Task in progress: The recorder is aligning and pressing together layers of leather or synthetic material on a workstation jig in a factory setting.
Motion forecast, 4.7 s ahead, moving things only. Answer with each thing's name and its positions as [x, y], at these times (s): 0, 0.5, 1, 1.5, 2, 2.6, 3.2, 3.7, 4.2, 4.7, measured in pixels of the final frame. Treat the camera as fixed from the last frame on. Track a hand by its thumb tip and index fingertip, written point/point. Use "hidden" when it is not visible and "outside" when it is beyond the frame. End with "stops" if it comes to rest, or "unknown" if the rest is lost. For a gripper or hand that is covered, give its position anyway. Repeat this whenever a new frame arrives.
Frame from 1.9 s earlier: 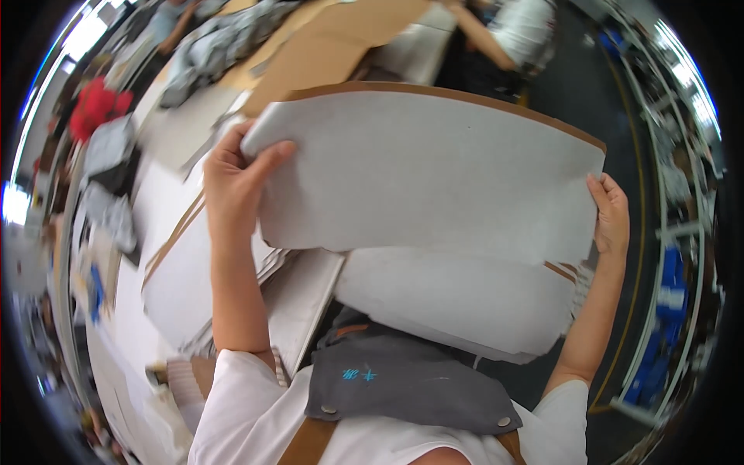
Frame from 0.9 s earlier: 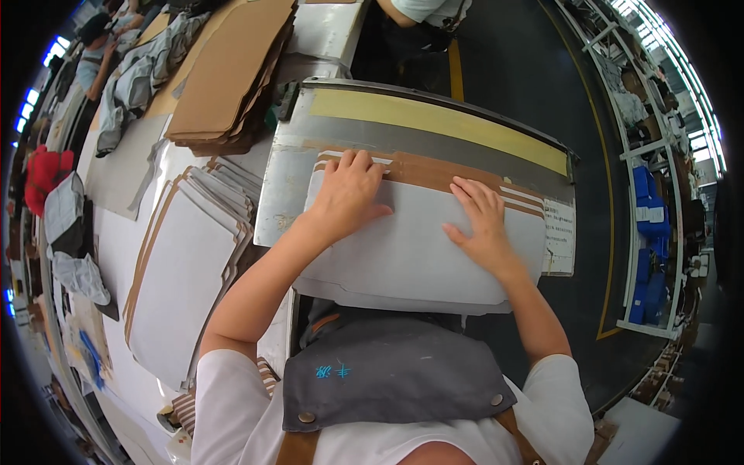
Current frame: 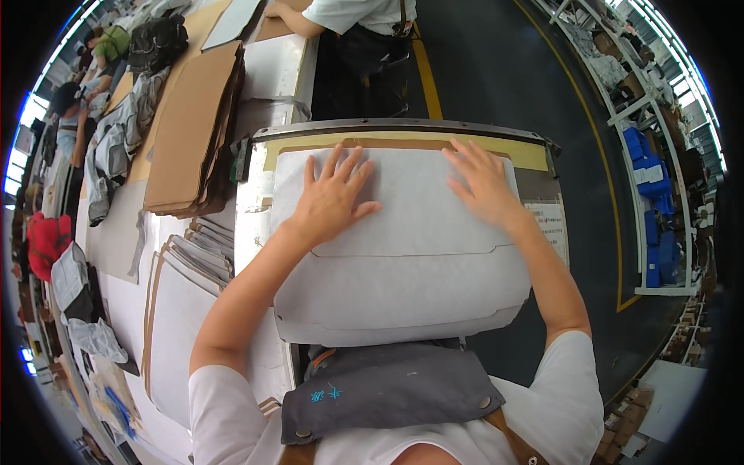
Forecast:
left hand: [373, 202]/[366, 161] [379, 186]/[367, 148] [378, 183]/[366, 147] unknown

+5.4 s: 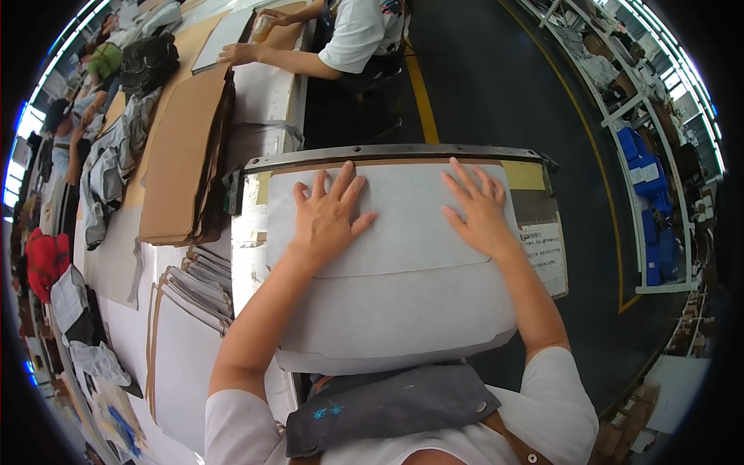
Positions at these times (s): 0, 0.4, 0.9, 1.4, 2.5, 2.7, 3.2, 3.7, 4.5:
white-backed panel with brown edge: [393, 216] [390, 216] [394, 212] [347, 209] [187, 357] stops
white-backed panel with brown edge: [398, 312] [398, 312] [398, 312] [398, 312] [388, 288] [388, 280] [403, 190] [407, 221] [409, 226]
left hand: [369, 214]/[355, 179] [372, 208]/[357, 171] [303, 213]/[270, 169] [220, 222]/[221, 238] [333, 347]/[350, 316] [335, 317]/[341, 307] [339, 247]/[349, 229] [379, 237]/[369, 191] [380, 230]/[370, 184]
right hand: [446, 211]/[445, 177] [430, 203]/[429, 169] [483, 198]/[504, 164] [526, 148]/[534, 115] [409, 263]/[407, 226] [420, 291]/[412, 240] [507, 230]/[488, 206] [445, 211]/[440, 180] [467, 209]/[465, 178]

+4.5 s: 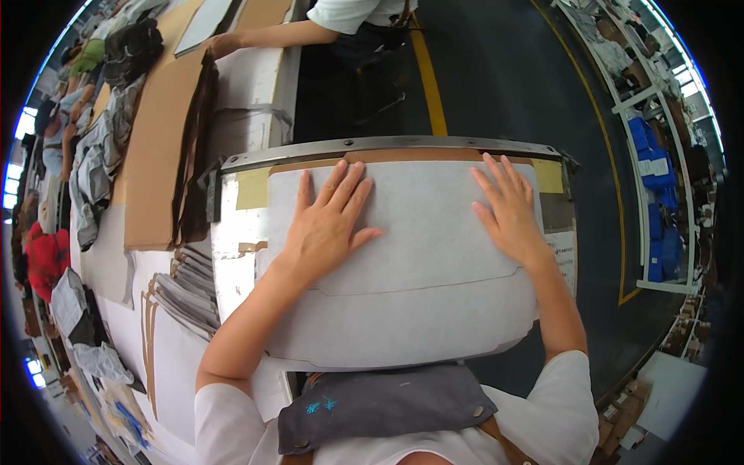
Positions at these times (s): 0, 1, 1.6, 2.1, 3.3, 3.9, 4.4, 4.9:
right hand: [473, 207]/[471, 172] [479, 209]/[478, 174] [478, 210]/[477, 173] [470, 209]/[470, 174] [478, 208]/[476, 173] [474, 210]/[479, 180] [492, 195]/[500, 170] [517, 174]/[531, 156]

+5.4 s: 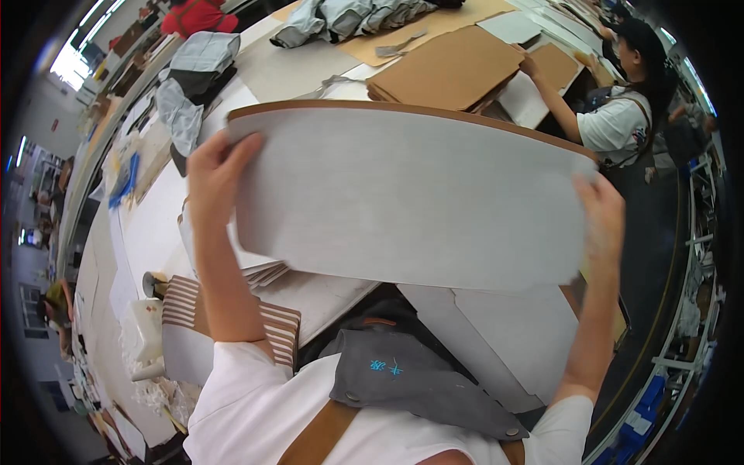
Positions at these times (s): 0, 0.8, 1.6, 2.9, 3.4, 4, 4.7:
white-backed panel with brown edge: [407, 195] [297, 193] stops
white-backed panel with brown edge: [511, 331] [509, 295] [530, 324] [547, 275] stops
left hand: [262, 139]/[261, 137] [471, 274]/[494, 244] [527, 281]/[542, 282] [532, 260]/[551, 232] [528, 260]/[549, 232] stops
right hand: [577, 179]/[573, 182] [531, 310]/[549, 285] [575, 338]/[583, 330] [566, 299]/[584, 279] [565, 299]/[583, 279] unknown

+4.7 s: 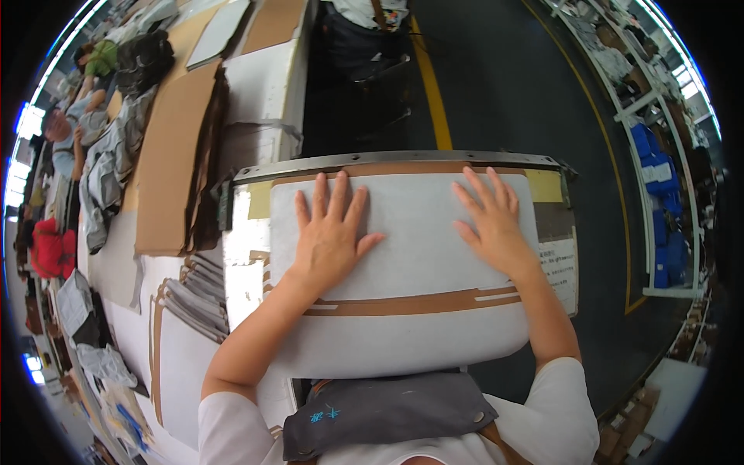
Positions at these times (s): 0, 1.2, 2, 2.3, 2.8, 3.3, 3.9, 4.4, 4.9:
white-backed panel with brown edge: [405, 232] [405, 234] [407, 235] [409, 235] [404, 234] [411, 207] [199, 365] [184, 366] [184, 366]
white-backed panel with brown edge: [409, 339] [409, 339] [409, 339] [409, 339] [409, 339] [409, 339] [409, 339] [394, 328] [426, 372]
left hand: [378, 235]/[361, 189] [375, 229]/[358, 185] [377, 231]/[354, 188] [376, 233]/[357, 191] [309, 216]/[272, 178] [296, 213]/[255, 170] [158, 420]/[129, 419] [351, 321]/[346, 288] [336, 383]/[322, 375]
right hand: [458, 225]/[457, 188] [453, 222]/[453, 187] [459, 223]/[462, 188] [459, 224]/[462, 188] [496, 195]/[513, 166] [535, 164]/[534, 165] [189, 284]/[196, 277] [421, 320]/[411, 283] [532, 332]/[537, 324]

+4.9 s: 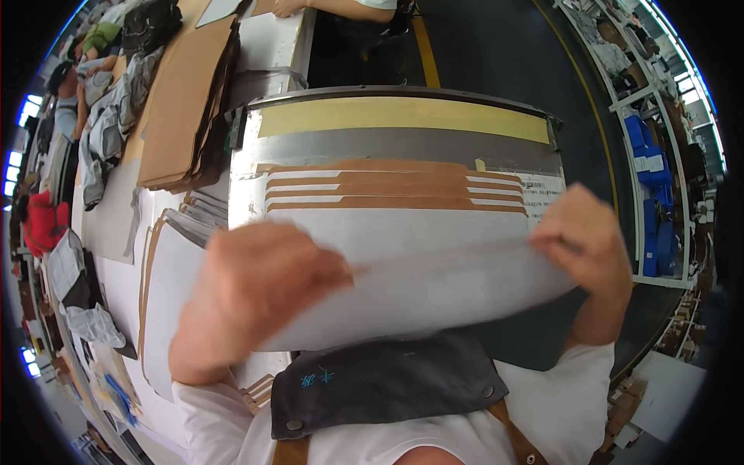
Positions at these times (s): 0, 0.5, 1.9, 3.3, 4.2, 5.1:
white-backed panel with brown edge: [430, 279] [398, 171] stops
left hand: [342, 272]/[328, 260] [374, 176]/[368, 134] [381, 165]/[366, 125] [364, 169]/[348, 127] [369, 169]/[351, 128] [361, 171]/[338, 131]
right hand: [531, 239]/[535, 229] [452, 162]/[447, 133] [454, 160]/[452, 128] [457, 166]/[456, 131] [462, 165]/[462, 131] [455, 167]/[460, 131]

